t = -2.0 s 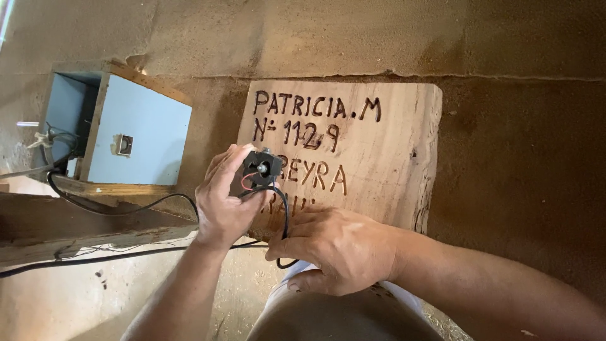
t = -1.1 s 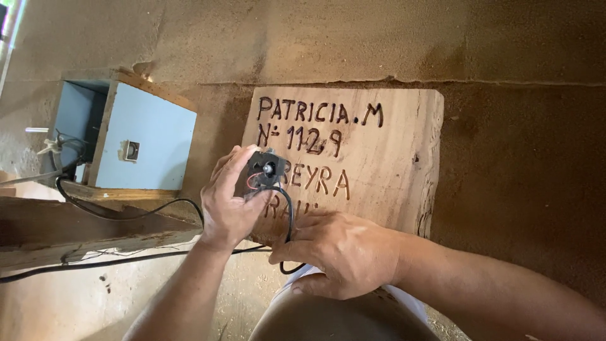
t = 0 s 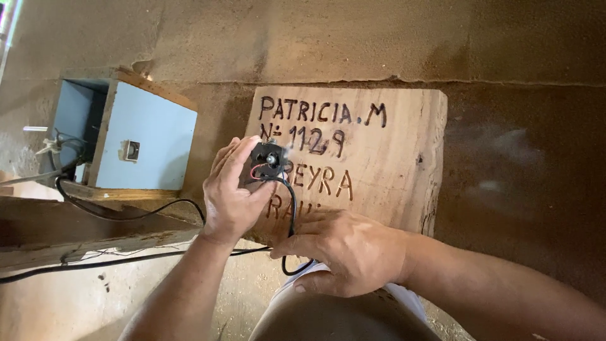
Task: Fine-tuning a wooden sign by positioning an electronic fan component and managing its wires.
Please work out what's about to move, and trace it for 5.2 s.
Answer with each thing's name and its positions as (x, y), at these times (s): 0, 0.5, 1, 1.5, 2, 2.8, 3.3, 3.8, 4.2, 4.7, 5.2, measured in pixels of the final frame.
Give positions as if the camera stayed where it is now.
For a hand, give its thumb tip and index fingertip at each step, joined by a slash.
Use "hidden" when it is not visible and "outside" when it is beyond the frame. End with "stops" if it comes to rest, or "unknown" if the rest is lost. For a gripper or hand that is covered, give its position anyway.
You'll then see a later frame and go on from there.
black corded wood-burning tool with red wire: (269, 161) (265, 171) (264, 178) (279, 165) (287, 163) (283, 164) (283, 164) (282, 166) (280, 169) (280, 176) (279, 182)
left hand: (270, 173)/(252, 141) (270, 180)/(249, 151) (273, 193)/(249, 158) (286, 188)/(263, 143) (291, 180)/(272, 140) (288, 173)/(269, 142) (291, 177)/(265, 144) (291, 175)/(265, 143) (292, 179)/(265, 148) (293, 188)/(264, 153) (292, 197)/(264, 163)
right hand: (296, 290)/(276, 256) (292, 292)/(276, 260) (285, 294)/(277, 269) (293, 289)/(275, 260) (298, 290)/(275, 256) (299, 291)/(276, 258) (297, 291)/(277, 258) (296, 291)/(275, 257) (297, 292)/(278, 261) (295, 293)/(283, 269) (298, 301)/(285, 279)

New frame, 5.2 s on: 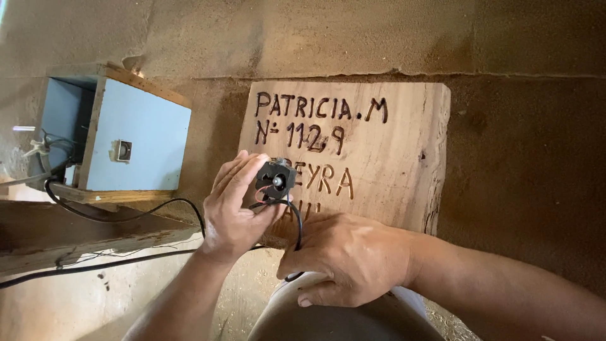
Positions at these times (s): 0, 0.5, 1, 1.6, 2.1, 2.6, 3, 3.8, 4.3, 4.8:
black corded wood-burning tool with red wire: (276, 180) (277, 182) (281, 182) (276, 181) (278, 173) (279, 164) (287, 163) (277, 169) stops
left hand: (290, 195)/(259, 161) (292, 204)/(262, 162) (292, 200)/(264, 160) (292, 201)/(260, 161) (287, 181)/(262, 152) (285, 174)/(263, 144) (291, 173)/(269, 142) (289, 180)/(260, 147) (295, 185)/(267, 149) (293, 183)/(263, 149)
right hand: (298, 306)/(283, 282) (298, 306)/(287, 282) (299, 305)/(287, 282) (300, 308)/(291, 280) (300, 307)/(288, 280) (300, 303)/(283, 270) (299, 296)/(279, 265) (297, 300)/(284, 271) stops

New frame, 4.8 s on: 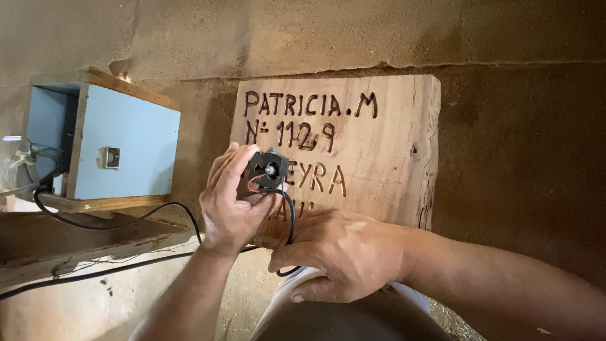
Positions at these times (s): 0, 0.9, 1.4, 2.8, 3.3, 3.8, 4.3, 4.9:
black corded wood-burning tool with red wire: (268, 170) (267, 175) (269, 182) (269, 174) (273, 165) (281, 169) (287, 167) (288, 170)
left hand: (284, 183)/(251, 149) (285, 187)/(251, 154) (285, 197)/(252, 161) (274, 188)/(253, 153) (277, 180)/(255, 145) (292, 189)/(264, 146) (297, 190)/(270, 144) (297, 197)/(269, 147)
right hand: (291, 300)/(276, 272) (295, 304)/(278, 274) (294, 306)/(291, 279) (304, 318)/(320, 298) (306, 317)/(307, 295) (304, 316)/(314, 295) (306, 315)/(313, 293) (308, 317)/(308, 292)

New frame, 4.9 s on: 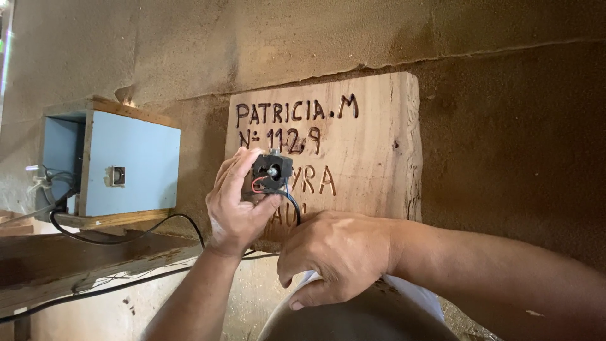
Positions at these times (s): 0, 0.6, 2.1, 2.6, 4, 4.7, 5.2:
black corded wood-burning tool with red wire: (272, 173) (255, 185) (239, 200) (253, 157) (260, 167) (273, 162) (267, 172)
left hand: (282, 198)/(254, 153) (272, 205)/(233, 165) (259, 228)/(166, 156) (261, 284)/(280, 259) (236, 233)/(243, 231) stops
right hand: (293, 310)/(295, 287) (280, 313)/(308, 290) (262, 214)/(222, 172) (268, 173)/(242, 140) (258, 194)/(254, 147) (280, 180)/(265, 143) (275, 198)/(257, 159)

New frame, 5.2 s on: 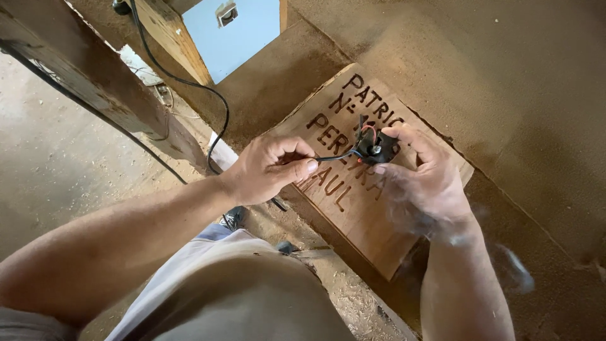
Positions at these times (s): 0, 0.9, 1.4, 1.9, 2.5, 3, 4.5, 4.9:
black corded wood-burning tool with red wire: (376, 147) (375, 147) (388, 140) (391, 138) (388, 149) (379, 149) (374, 154) (370, 155)
left hand: (312, 165)/(316, 166) (306, 162)/(310, 165) (296, 169)/(304, 172) (313, 153)/(319, 156) (316, 165)/(321, 168) (307, 162)/(314, 164) (307, 165)/(313, 167) (305, 167)/(309, 172)
right hand: (366, 169)/(374, 131) (372, 168)/(384, 133) (371, 163)/(406, 135) (378, 176)/(398, 145) (375, 169)/(392, 136) (371, 168)/(388, 137) (369, 169)/(386, 136) (368, 173)/(382, 139)

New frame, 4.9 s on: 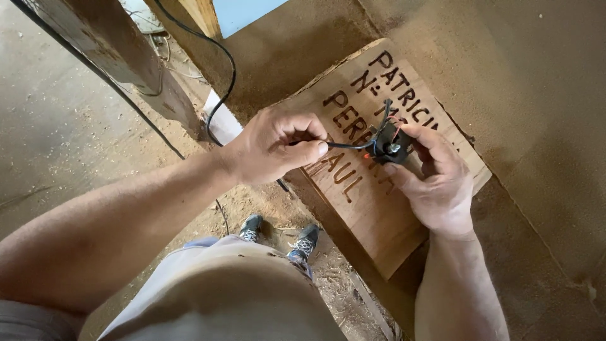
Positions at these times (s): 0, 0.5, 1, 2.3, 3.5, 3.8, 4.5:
black corded wood-burning tool with red wire: (391, 145) (388, 145) (390, 146) (405, 140) (399, 143) (395, 144) (388, 146)
right hand: (385, 164)/(408, 128) (382, 164)/(402, 130) (381, 161)/(402, 127) (398, 152)/(418, 126) (393, 158)/(415, 128) (390, 159)/(411, 126) (381, 161)/(400, 127)

